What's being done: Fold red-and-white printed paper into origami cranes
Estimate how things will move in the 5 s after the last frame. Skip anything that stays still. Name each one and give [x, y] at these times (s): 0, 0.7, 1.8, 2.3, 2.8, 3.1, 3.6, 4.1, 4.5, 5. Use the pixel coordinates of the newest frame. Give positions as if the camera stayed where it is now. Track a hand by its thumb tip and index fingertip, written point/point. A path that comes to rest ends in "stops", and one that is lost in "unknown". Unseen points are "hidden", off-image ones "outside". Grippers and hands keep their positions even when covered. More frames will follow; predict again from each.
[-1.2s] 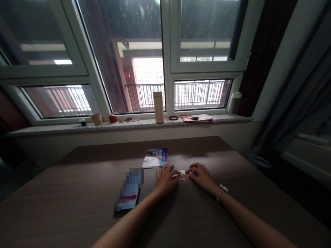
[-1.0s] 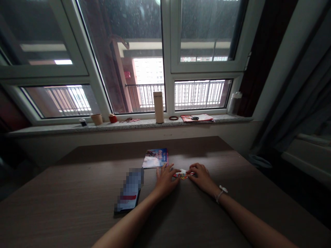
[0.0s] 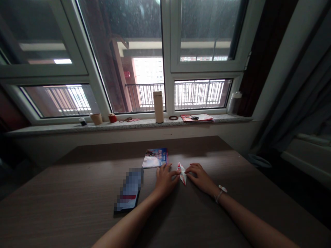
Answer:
right hand: [188, 174]/[184, 174] [188, 176]/[183, 174] [183, 179]/[182, 176] [182, 175]/[182, 176] [184, 174]/[183, 175] stops

